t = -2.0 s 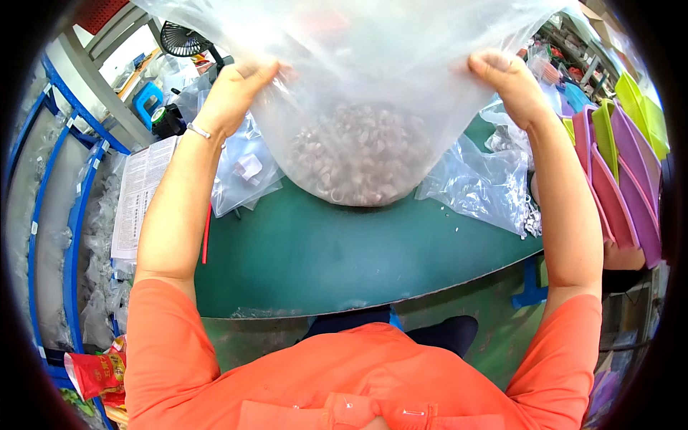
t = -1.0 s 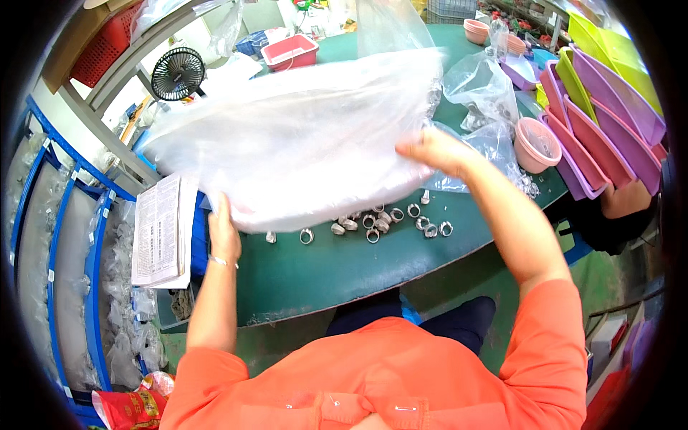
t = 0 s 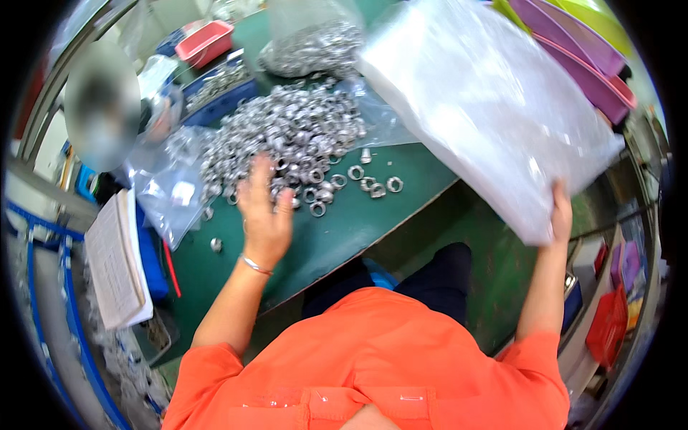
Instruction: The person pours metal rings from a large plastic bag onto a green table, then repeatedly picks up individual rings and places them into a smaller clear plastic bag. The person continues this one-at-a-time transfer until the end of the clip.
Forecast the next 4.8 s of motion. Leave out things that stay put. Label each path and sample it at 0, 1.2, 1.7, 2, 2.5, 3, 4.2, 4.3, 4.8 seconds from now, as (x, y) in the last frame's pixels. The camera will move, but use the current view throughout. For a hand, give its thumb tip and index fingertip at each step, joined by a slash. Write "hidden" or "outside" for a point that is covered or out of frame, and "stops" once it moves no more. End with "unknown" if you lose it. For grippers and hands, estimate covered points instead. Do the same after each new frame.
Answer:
large translucent plastic bag: (489, 113) outside outside outside outside outside outside outside outside
left hand: (287, 192)/(267, 159) (396, 214)/(401, 200) (391, 211)/(396, 200) (389, 210)/(394, 200) (392, 202)/(395, 198) (390, 204)/(388, 197) (390, 214)/(395, 210) (392, 218)/(398, 212) (575, 339)/(575, 328)
right hand: (556, 180)/(545, 168) outside unknown

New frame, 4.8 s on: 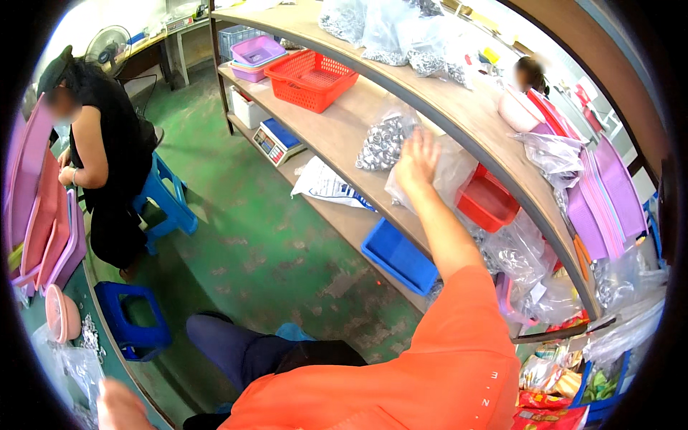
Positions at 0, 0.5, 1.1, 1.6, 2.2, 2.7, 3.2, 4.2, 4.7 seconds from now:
large translucent plastic bag: (441, 172) (429, 187) (429, 187) (429, 187) hidden hidden hidden hidden hidden
right hand: (400, 156)/(410, 139) (327, 188)/(325, 178) (158, 382)/(149, 379) (194, 426)/(166, 422) (202, 405)/(168, 415) unknown

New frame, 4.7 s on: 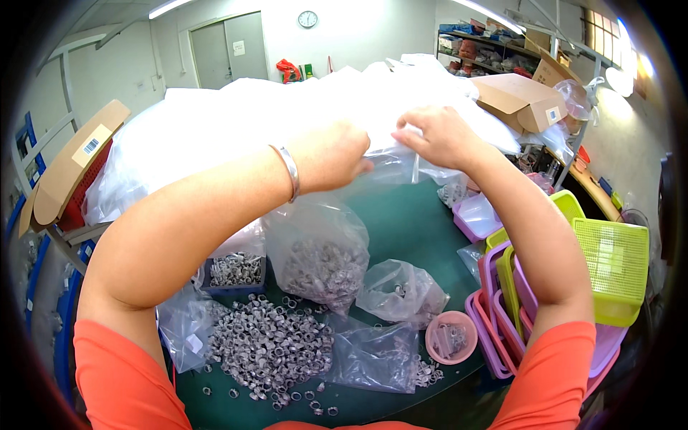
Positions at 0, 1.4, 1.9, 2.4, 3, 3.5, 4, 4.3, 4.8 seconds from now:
left hand: (366, 160)/(353, 147) (305, 120)/(304, 119) (317, 108)/(318, 110) (314, 109)/(315, 115) (319, 113)/(320, 114) (336, 98)/(334, 94) (327, 104)/(329, 105) (311, 112)/(311, 115) (305, 111)/(308, 114)
right hand: (398, 130)/(400, 110) (371, 106)/(368, 102) (362, 101)/(362, 91) (351, 103)/(357, 96) (356, 99)/(360, 94) (360, 90)/(366, 83) (388, 66)/(393, 66) (354, 83)/(357, 79) (402, 9)/(400, 9)

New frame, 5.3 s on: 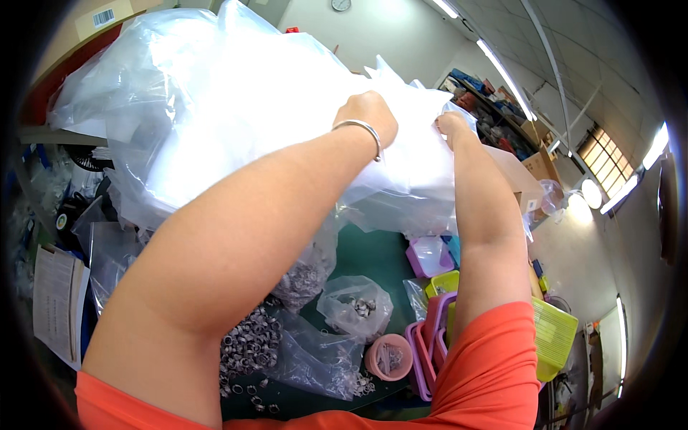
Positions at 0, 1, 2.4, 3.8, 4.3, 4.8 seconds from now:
smaller clear plastic bag: (451, 116) (527, 108) (311, 408) outside outside outside
left hand: (375, 116)/(371, 117) (386, 118)/(373, 117) (257, 378)/(250, 362) outside outside outside
right hand: (431, 119)/(430, 120) (571, 148)/(568, 138) outside/(385, 422) outside outside outside

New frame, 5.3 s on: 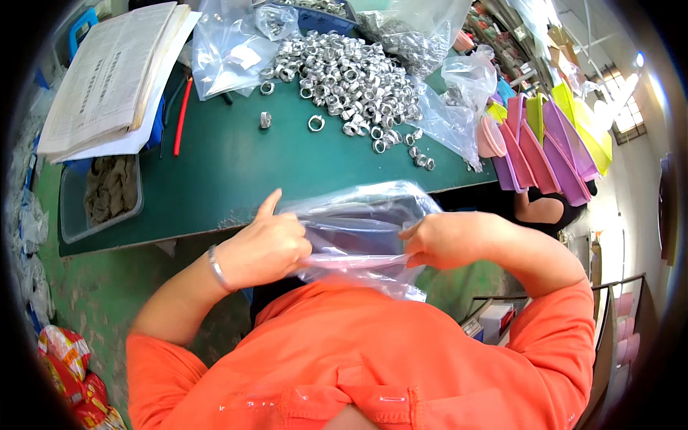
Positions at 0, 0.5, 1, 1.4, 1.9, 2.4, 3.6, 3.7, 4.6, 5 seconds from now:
smaller clear plastic bag: (360, 236) (368, 225) (357, 230) (359, 231) (374, 233) (378, 229) (383, 223) stops
silver metal ring: (430, 164) (430, 164) (430, 164) (430, 164) (430, 164) (421, 168) (408, 175) (406, 178) (402, 172) (402, 172)
silver metal ring: (421, 160) (421, 160) (421, 160) (421, 160) (421, 160) (421, 160) (399, 174) (395, 178) stops
left hand: (307, 277)/(296, 258) (332, 256)/(311, 240) (307, 220)/(298, 218) (314, 216)/(301, 217) (354, 274)/(334, 265) (341, 242)/(321, 239) (348, 234)/(324, 237) (347, 235)/(324, 237) stops
right hand: (415, 271)/(413, 265) (386, 139)/(397, 133) (360, 147)/(369, 137) (391, 156)/(390, 147) (395, 257)/(382, 239) (414, 174)/(420, 162) (400, 187)/(406, 171) (399, 189)/(403, 171) (407, 160)/(410, 153) (413, 140)/(419, 131)

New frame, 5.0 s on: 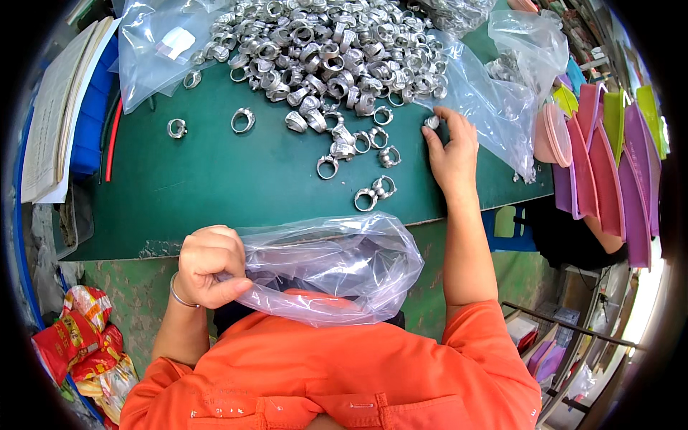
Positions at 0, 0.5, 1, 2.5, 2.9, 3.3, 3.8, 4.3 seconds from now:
silver metal ring: (432, 123) (418, 139) (402, 160) (402, 160) (402, 160) (398, 156) (418, 169) (402, 240)
silver metal ring: (383, 115) (383, 115) (383, 115) (404, 125) (411, 124) (405, 170) (431, 184) (422, 247)
left hand: (256, 284)/(235, 280) (257, 284)/(236, 280) (261, 285)/(238, 281) (270, 289)/(250, 285) (269, 291)/(249, 285) (266, 287)/(246, 279) (267, 282)/(248, 277) (269, 281)/(248, 277)
right hand: (429, 127)/(439, 113) (392, 140)/(393, 125) (409, 150)/(409, 132) (403, 127)/(424, 101) (411, 128)/(425, 104) (410, 175)/(410, 155) (431, 182)/(421, 169) (412, 250)/(409, 237)

